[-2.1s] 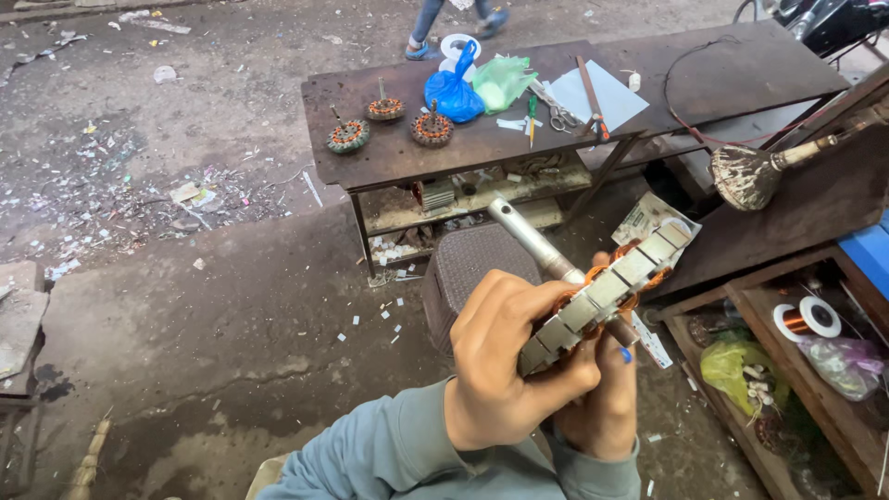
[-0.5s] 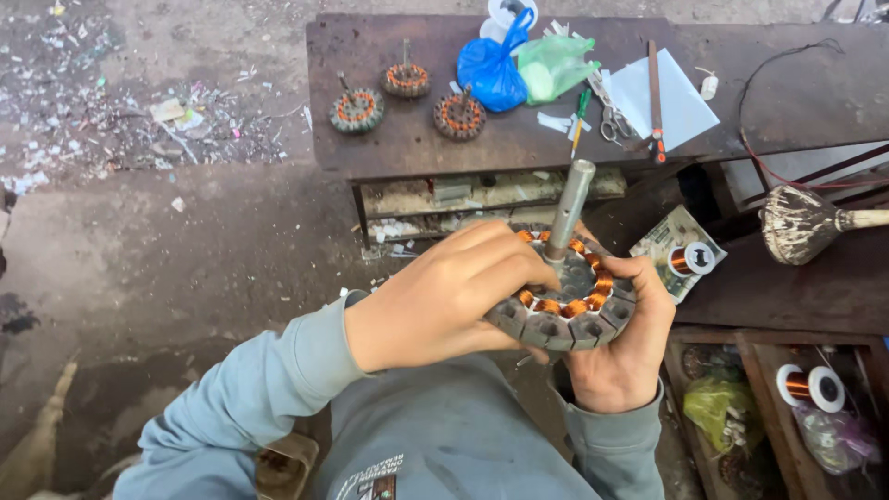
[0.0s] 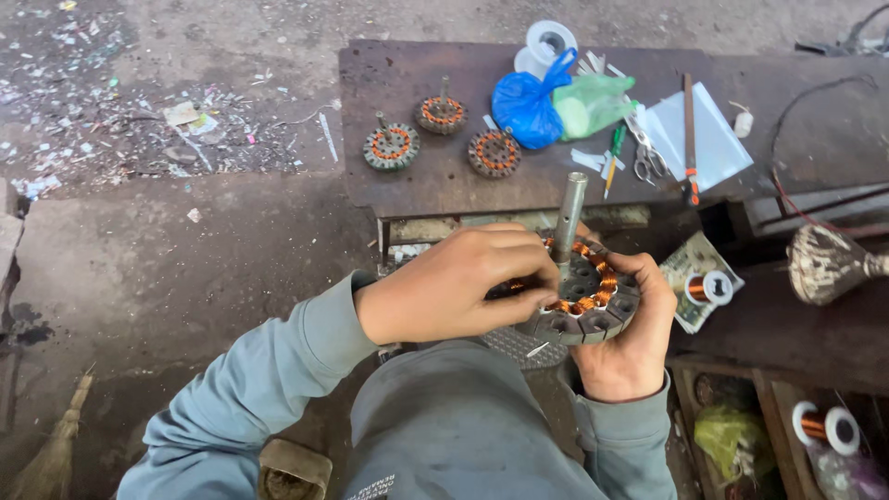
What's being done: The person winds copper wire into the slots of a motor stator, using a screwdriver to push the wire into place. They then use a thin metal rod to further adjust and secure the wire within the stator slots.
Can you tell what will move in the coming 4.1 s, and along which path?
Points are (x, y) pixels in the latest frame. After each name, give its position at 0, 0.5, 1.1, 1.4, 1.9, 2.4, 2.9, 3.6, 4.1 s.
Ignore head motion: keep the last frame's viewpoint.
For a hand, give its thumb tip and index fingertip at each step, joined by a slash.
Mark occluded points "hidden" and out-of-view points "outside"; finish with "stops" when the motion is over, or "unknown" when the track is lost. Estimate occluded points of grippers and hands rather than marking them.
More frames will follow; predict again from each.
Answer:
copper-wound motor stator with shaft: (567, 290) (493, 134) (410, 138) (444, 188) (498, 192) (541, 192) (538, 185) (529, 179) (525, 176)
blue-handled screwdriver: (547, 343) (494, 196) (434, 166) (461, 203) (508, 208) (554, 210) (551, 206) (546, 199) (553, 202)
left hand: (547, 307)/(544, 288) (474, 134)/(470, 129) (397, 139)/(391, 136) (439, 194)/(434, 188) (501, 207)/(495, 185) (539, 202)/(538, 181) (537, 192)/(535, 175) (526, 180)/(523, 167) (523, 177)/(517, 160)
right hand: (619, 259)/(595, 242) (530, 106)/(502, 96) (422, 113)/(410, 120) (448, 160)/(445, 167) (506, 167)/(496, 177) (558, 181)/(552, 189) (555, 179)/(551, 186) (547, 172)/(532, 178) (556, 171)/(543, 186)

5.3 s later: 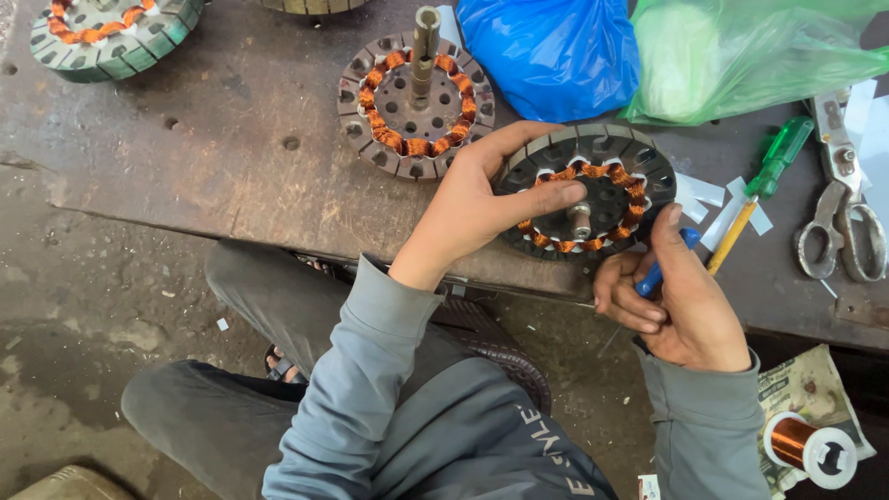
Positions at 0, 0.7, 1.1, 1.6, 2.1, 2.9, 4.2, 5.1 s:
copper-wound motor stator with shaft: (583, 193) (582, 194) (583, 196) (584, 192) (582, 190) (581, 193) (589, 268) (589, 267)
blue-handled screwdriver: (646, 286) (644, 286) (642, 288) (639, 288) (638, 286) (646, 289) (694, 243) (691, 240)
left hand: (572, 197)/(573, 142) (572, 197)/(568, 135) (572, 196)/(571, 141) (569, 194)/(571, 142) (568, 194)/(567, 144) (572, 196)/(569, 135) (577, 293)/(577, 270) (573, 272)/(570, 254)
right hand: (681, 205)/(610, 295) (683, 210)/(610, 291) (680, 209)/(611, 291) (680, 207)/(613, 294) (678, 207)/(612, 293) (674, 209)/(607, 301) (687, 231)/(630, 213) (676, 226)/(615, 216)

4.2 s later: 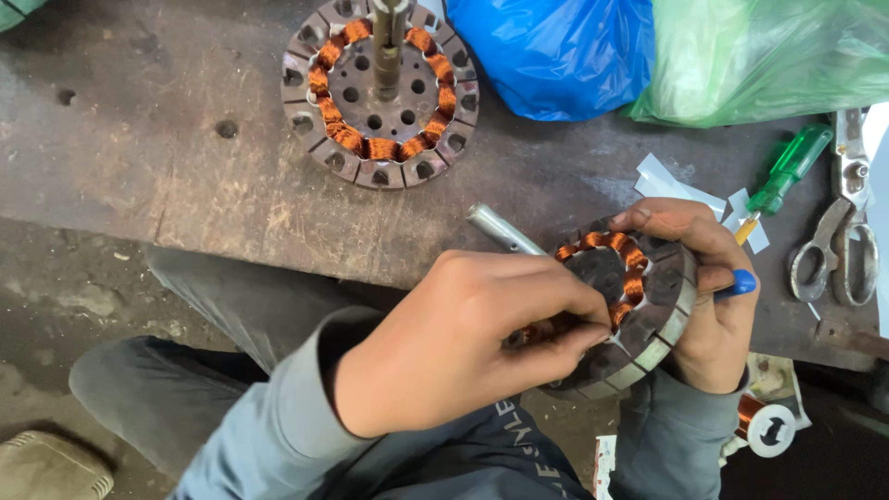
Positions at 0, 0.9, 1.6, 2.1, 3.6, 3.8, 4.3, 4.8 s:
copper-wound motor stator with shaft: (600, 308) (600, 305) (612, 303) (595, 303) (580, 289) (582, 288) (581, 302) (584, 330)
blue-handled screwdriver: (725, 285) (722, 279) (809, 414) (716, 375) (640, 367) (643, 367) (673, 380) (664, 392)
left hand: (587, 349)/(588, 321) (583, 318)/(581, 296) (615, 326)/(620, 276) (598, 328)/(597, 283) (584, 328)/(582, 269) (583, 331)/(578, 279) (574, 337)/(577, 290) (579, 367)/(576, 326)
right hand: (721, 275)/(650, 234) (709, 268)/(631, 234) (880, 406)/(782, 291) (641, 301)/(665, 289) (612, 313)/(629, 303) (609, 314)/(633, 301) (632, 315)/(668, 259) (618, 327)/(670, 289)

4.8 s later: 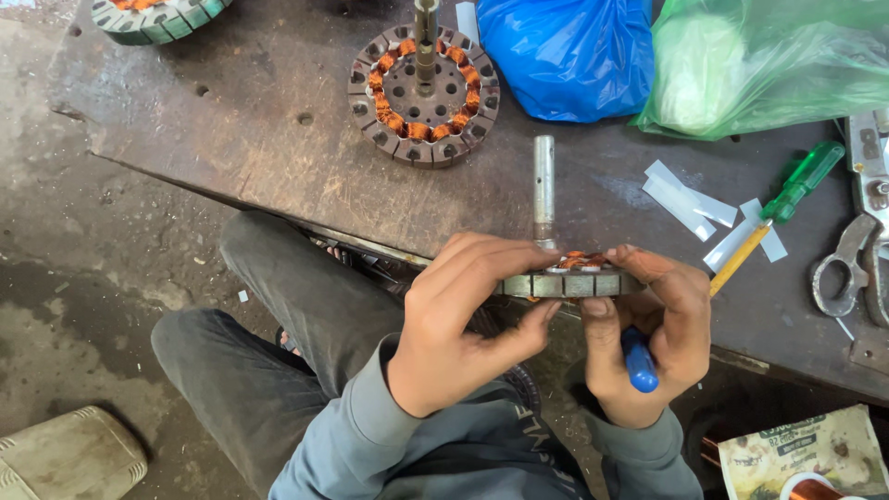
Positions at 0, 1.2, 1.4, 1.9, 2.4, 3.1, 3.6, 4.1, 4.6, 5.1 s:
copper-wound motor stator with shaft: (558, 282) (552, 306) (551, 309) (551, 307) (543, 307) (549, 279) (556, 254) (557, 260) (568, 258) (566, 263)
blue-handled screwdriver: (635, 351) (642, 368) (642, 369) (635, 367) (639, 352) (643, 304) (646, 298) (724, 276) (578, 339) (631, 329)
left hand: (549, 306)/(539, 258) (537, 356)/(539, 291) (551, 355)/(550, 294) (550, 350)/(547, 293) (526, 341)/(531, 308) (538, 311)/(546, 280) (575, 293)/(559, 225) (563, 287)/(559, 229) (570, 277)/(570, 225) (569, 278)/(565, 225)
right hand: (596, 292)/(642, 259) (596, 323)/(632, 299) (595, 328)/(632, 307) (592, 324)/(632, 305) (581, 309)/(607, 295) (597, 279)/(611, 264) (607, 253)/(625, 203) (750, 302)/(747, 275) (607, 269)/(621, 229) (688, 255)/(693, 249)

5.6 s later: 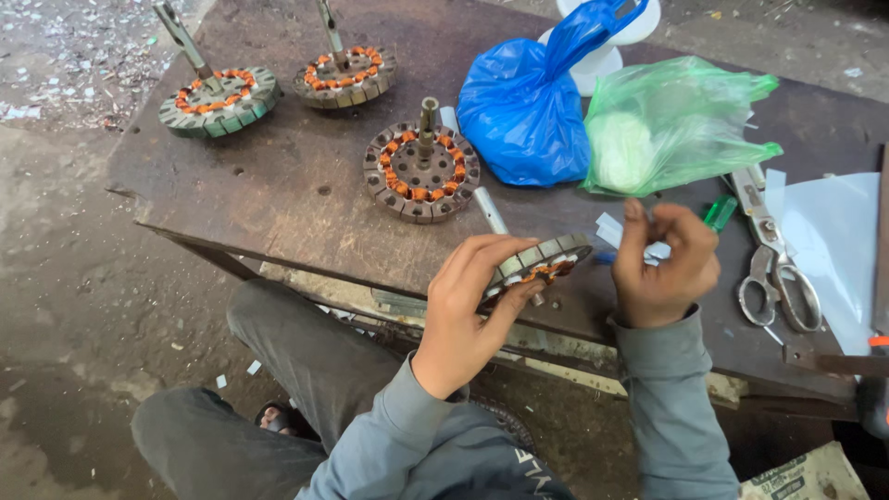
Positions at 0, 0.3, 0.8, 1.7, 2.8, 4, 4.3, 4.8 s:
blue-handled screwdriver: (625, 258) (597, 273) (549, 300) (559, 362) (554, 358) (561, 360) (566, 361) (556, 360)
right hand: (631, 204)/(663, 214) (691, 267)/(649, 254) (548, 304)/(535, 313) (550, 294)/(526, 316) (550, 290)/(523, 317) (552, 288)/(528, 324) (550, 282)/(528, 322) (550, 291)/(525, 324)

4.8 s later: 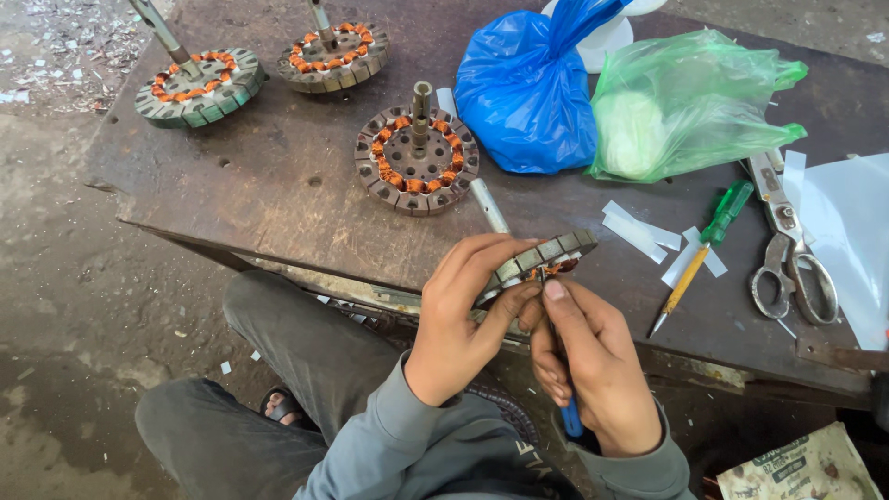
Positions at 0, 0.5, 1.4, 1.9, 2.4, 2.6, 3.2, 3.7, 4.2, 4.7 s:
copper-wound motor stator with shaft: (533, 268) (530, 267) (525, 266) (528, 265) (524, 257) (521, 256) (549, 260) stops
blue-handled screwdriver: (561, 361) (557, 362) (558, 361) (539, 285) (532, 274) (531, 272) (575, 281) (593, 338) (750, 317) (690, 288)
left hand: (526, 287)/(523, 244) (522, 284)/(519, 242) (517, 280)/(515, 242) (522, 280)/(517, 241) (518, 271)/(509, 229) (516, 270)/(506, 229) (544, 270)/(544, 230) (536, 261)/(525, 221) (543, 253)/(526, 213) (539, 253)/(525, 213)
right hand: (554, 288)/(528, 323) (553, 287)/(527, 323) (550, 281)/(526, 319) (546, 289)/(526, 304) (534, 283)/(524, 281) (538, 278)/(514, 283) (575, 295)/(568, 281) (602, 322)/(585, 299) (714, 291)/(693, 248) (687, 240)/(666, 254)

